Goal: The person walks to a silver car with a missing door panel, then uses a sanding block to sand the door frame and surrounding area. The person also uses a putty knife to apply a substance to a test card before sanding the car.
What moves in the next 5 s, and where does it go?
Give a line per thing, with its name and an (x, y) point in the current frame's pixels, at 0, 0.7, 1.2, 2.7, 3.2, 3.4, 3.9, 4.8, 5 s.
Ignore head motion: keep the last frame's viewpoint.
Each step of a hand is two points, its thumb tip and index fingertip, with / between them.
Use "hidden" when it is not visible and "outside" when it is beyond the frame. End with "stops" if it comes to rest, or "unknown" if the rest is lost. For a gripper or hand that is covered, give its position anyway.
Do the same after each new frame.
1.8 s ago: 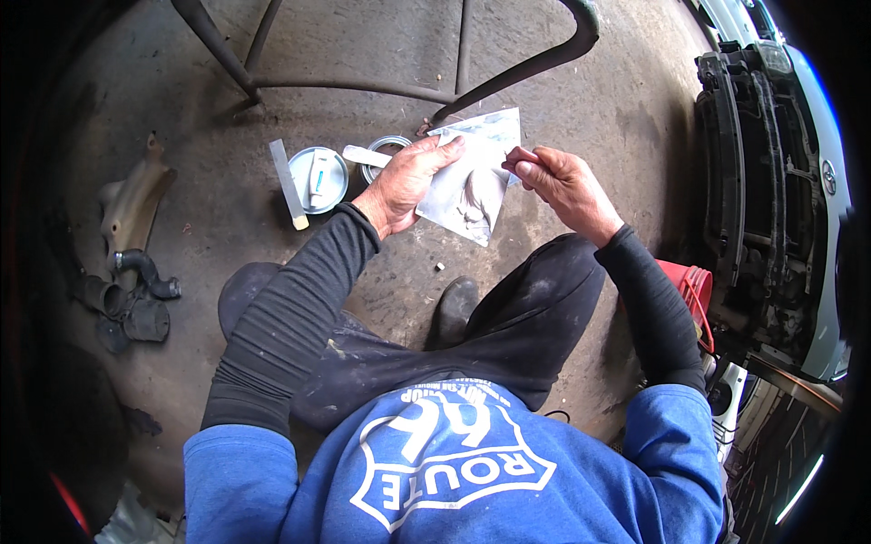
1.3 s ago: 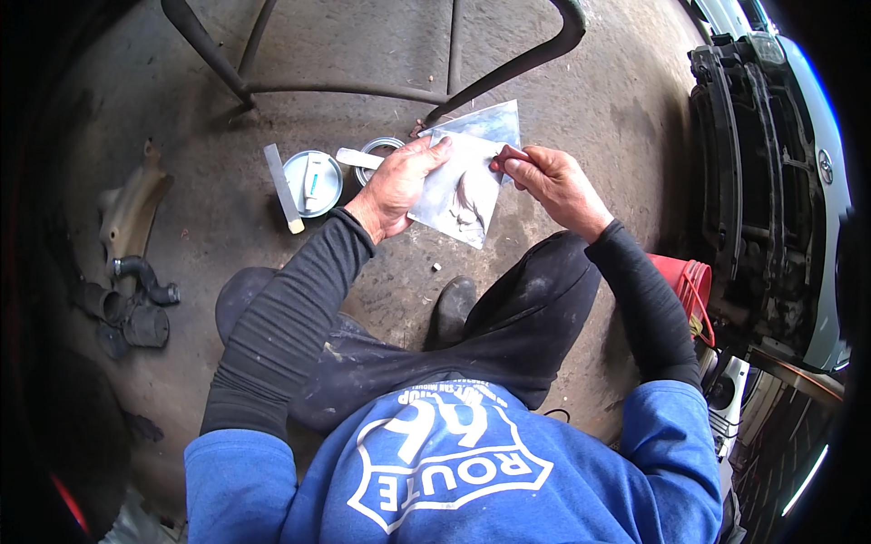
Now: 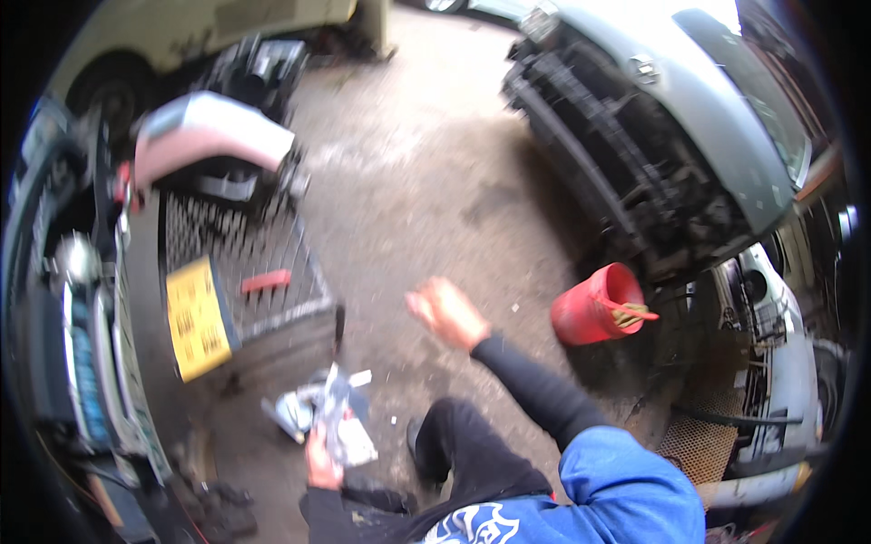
square metal mixing plate with putty: (331, 412) (623, 454) (713, 498) (761, 445) (761, 431) (760, 436) (786, 433) (771, 442) (773, 440)
dark metal putty scraper: hidden (681, 396) (722, 467) (769, 462) (770, 458) (764, 463) (783, 447) (793, 454) (771, 461)
left hand: (319, 421)/(335, 409) (617, 415)/(639, 409) (731, 470)/(719, 476) (770, 423)/(761, 433) (772, 403)/(763, 412) (772, 409)/(760, 418) (795, 414)/(786, 422) (780, 418)/(771, 422) (784, 414)/(775, 417)
right hand: (409, 319)/(418, 309) (705, 429)/(674, 409) (728, 470)/(721, 459) (763, 475)/(770, 455) (757, 487)/(772, 457) (751, 488)/(765, 460) (775, 465)/(782, 443) unknown

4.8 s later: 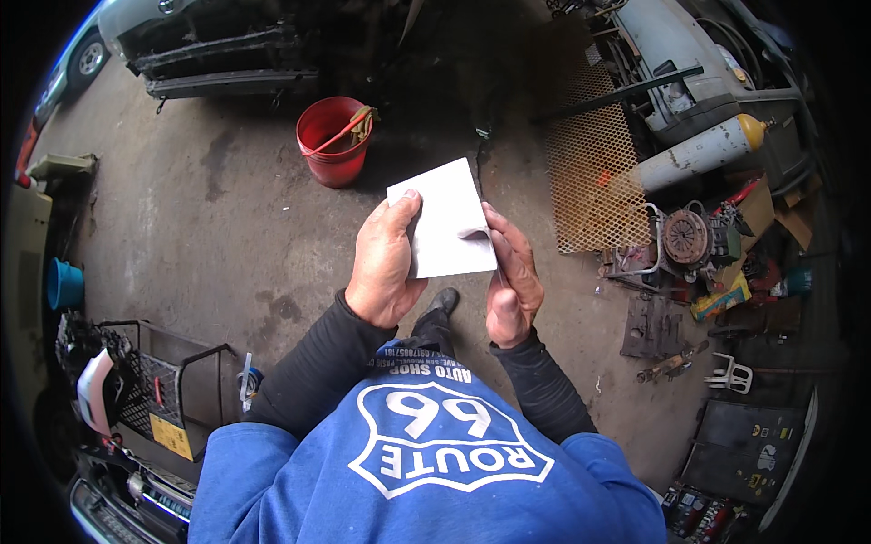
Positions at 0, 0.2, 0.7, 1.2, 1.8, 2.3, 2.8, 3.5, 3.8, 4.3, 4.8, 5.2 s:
square metal mixing plate with putty: (444, 220) (427, 226) (416, 215) (412, 225) (420, 233) (425, 235) (414, 246) (416, 205) (360, 162) (435, 230) (431, 233) (416, 211)
dark metal putty scraper: (491, 231) (490, 232) (488, 243) (468, 267) (488, 253) (487, 241) (508, 249) (462, 246) (538, 216) (486, 243) (522, 220) (478, 244)
left hand: (407, 194)/(428, 189) (399, 193)/(418, 186) (396, 196)/(411, 183) (389, 199)/(412, 190) (396, 208)/(417, 202) (398, 209)/(411, 216) (387, 215)/(409, 207) (401, 175)/(419, 172) (308, 136)/(346, 126) (410, 201)/(427, 196) (405, 193)/(422, 186) (395, 190)/(409, 179)
right hand: (507, 301)/(489, 233) (489, 270)/(481, 231) (473, 301)/(463, 263) (468, 340)/(452, 293) (481, 309)/(474, 272) (481, 312)/(468, 275) (504, 289)/(496, 255) (446, 296)/(438, 264) (576, 257)/(539, 195) (495, 288)/(482, 243) (571, 228)/(514, 206) (470, 295)/(462, 256)

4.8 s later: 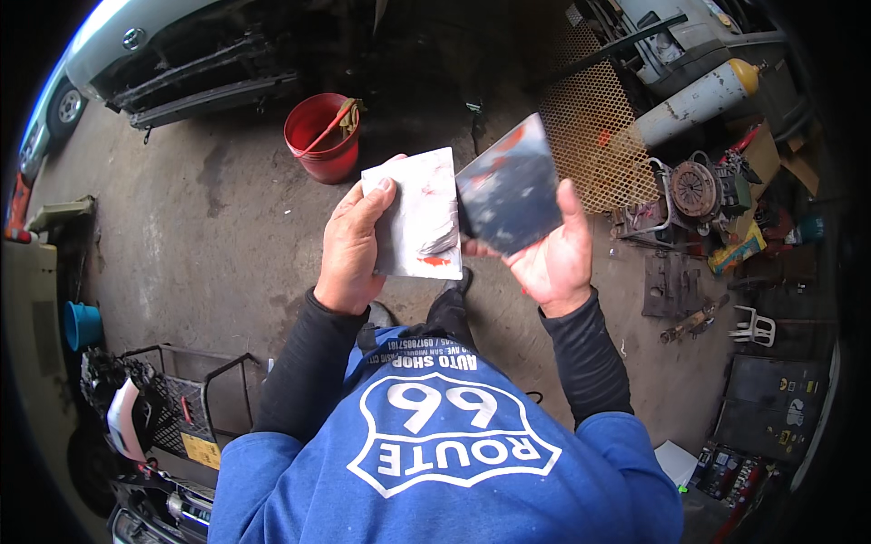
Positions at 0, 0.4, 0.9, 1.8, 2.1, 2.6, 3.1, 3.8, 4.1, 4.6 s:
square metal mixing plate with putty: (415, 216) (395, 197) (394, 205) (397, 215) (403, 217) (401, 238) (396, 221) (427, 217) (406, 221) (402, 224)
dark metal putty scraper: (510, 189) (463, 221) (457, 210) (481, 216) (466, 219) (501, 211) (446, 242) (477, 230) (509, 213) (485, 220)
left hand: (381, 180)/(400, 170) (368, 179)/(384, 165) (369, 186)/(389, 172) (374, 192)/(389, 180) (379, 194)/(397, 183) (373, 208)/(393, 201) (380, 193)/(401, 187) (391, 197)/(416, 185) (371, 194)/(389, 181) (376, 203)/(392, 188)
right hand: (563, 191)/(500, 175) (464, 275)/(448, 236) (460, 279)/(442, 245) (467, 290)/(448, 252) (464, 290)/(445, 256) (496, 258)/(484, 227) (438, 292)/(425, 260) (504, 296)/(475, 237) (501, 272)/(493, 233) (471, 289)/(454, 254)

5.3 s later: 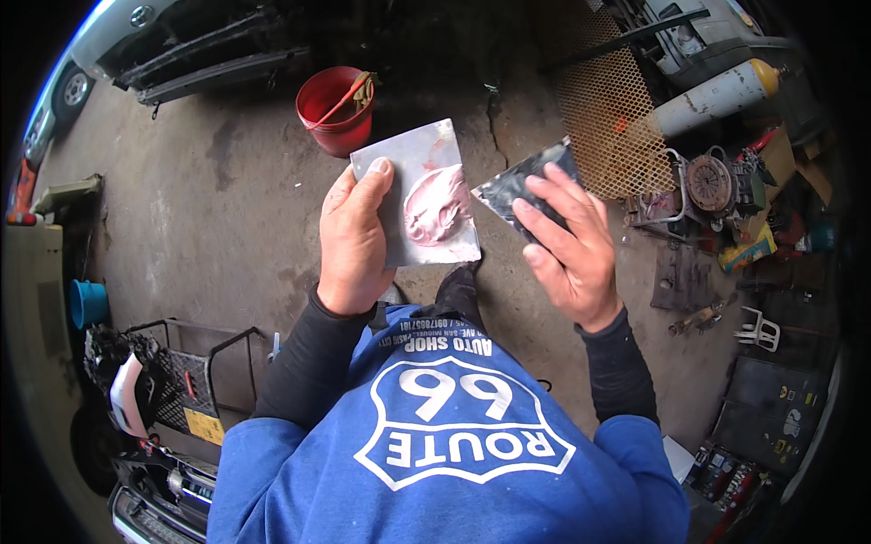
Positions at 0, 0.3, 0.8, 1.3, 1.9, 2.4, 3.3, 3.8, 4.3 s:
square metal mixing plate with putty: (418, 194) (417, 187) (407, 192) (417, 195) (427, 166) (438, 183) (405, 182) (421, 187) (421, 213)
dark metal putty scraper: (531, 190) (501, 196) (471, 231) (536, 178) (474, 213) (541, 218) (502, 236) (498, 197) (517, 211)
left hand: (383, 168)/(404, 156) (391, 164)/(407, 150) (381, 162)/(407, 154) (388, 163)/(414, 156) (409, 130)/(431, 122) (393, 154)/(419, 150) (380, 147)/(391, 137) (391, 160)/(405, 142) (389, 182)/(408, 173)
right hand: (519, 250)/(508, 212) (488, 271)/(469, 233) (482, 309)/(454, 268) (530, 231)/(522, 191) (459, 269)/(454, 230) (606, 285)/(542, 209) (533, 249)/(499, 220) (488, 265)/(476, 224) (503, 250)/(495, 215)

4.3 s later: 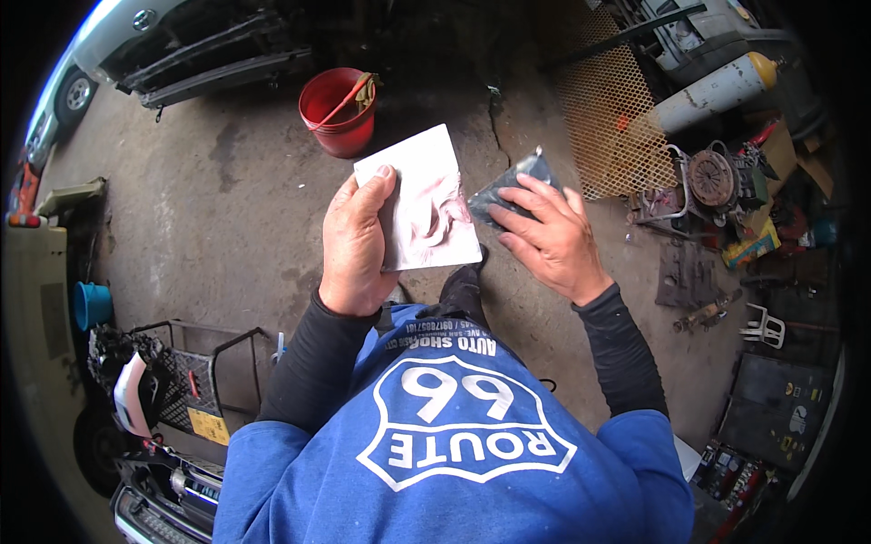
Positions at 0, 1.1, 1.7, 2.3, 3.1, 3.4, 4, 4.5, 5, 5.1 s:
square metal mixing plate with putty: (421, 201) (432, 181) (416, 164) (423, 158) (417, 169) (416, 172) (422, 169) (424, 195) (442, 170) (438, 160)
dark metal putty scraper: (516, 199) (499, 179) (555, 166) (501, 161) (455, 212) (522, 171) (499, 166) (517, 180) (494, 178) (485, 185)
left hand: (389, 171)/(408, 163) (413, 145)/(429, 132) (374, 131)/(399, 128) (400, 133)/(412, 122) (395, 145)/(418, 139) (383, 143)/(402, 136) (399, 144)/(414, 133) (392, 161)/(413, 153) (433, 139)/(453, 124) (424, 127)/(444, 119)
right hand: (503, 237)/(494, 203) (489, 231)/(479, 191) (611, 204)/(560, 145) (500, 220)/(494, 181) (489, 296)/(457, 243) (514, 218)/(505, 184) (486, 238)/(468, 200) (507, 239)/(495, 200) (479, 228)/(474, 189) (465, 237)/(460, 201)

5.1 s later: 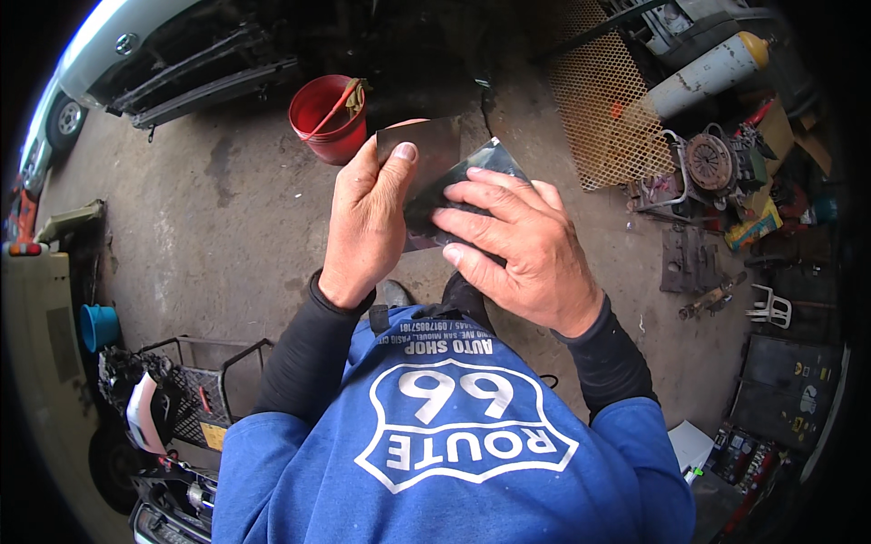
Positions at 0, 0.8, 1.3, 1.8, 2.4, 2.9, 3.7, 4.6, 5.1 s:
square metal mixing plate with putty: (421, 177) (415, 191) (445, 246) (419, 230) (410, 190) (414, 203) (402, 187) (412, 208) (383, 192)
dark metal putty scraper: (471, 199) (466, 210) (539, 129) (518, 180) (478, 205) (461, 205) (459, 203) (487, 193) (483, 189)
left hand: (403, 146)/(424, 133) (388, 168)/(410, 160) (424, 200)/(449, 202) (392, 189)/(412, 183) (387, 164)/(397, 153) (383, 179)/(402, 171) (386, 158)/(401, 146) (375, 178)/(399, 167) (350, 167)/(368, 152)
right hand: (453, 254)/(446, 217) (471, 272)/(455, 224) (563, 124)/(551, 104) (537, 192)/(527, 157) (492, 237)/(447, 212) (484, 242)/(443, 213) (470, 242)/(426, 226) (506, 217)/(484, 186) (490, 233)/(453, 199)

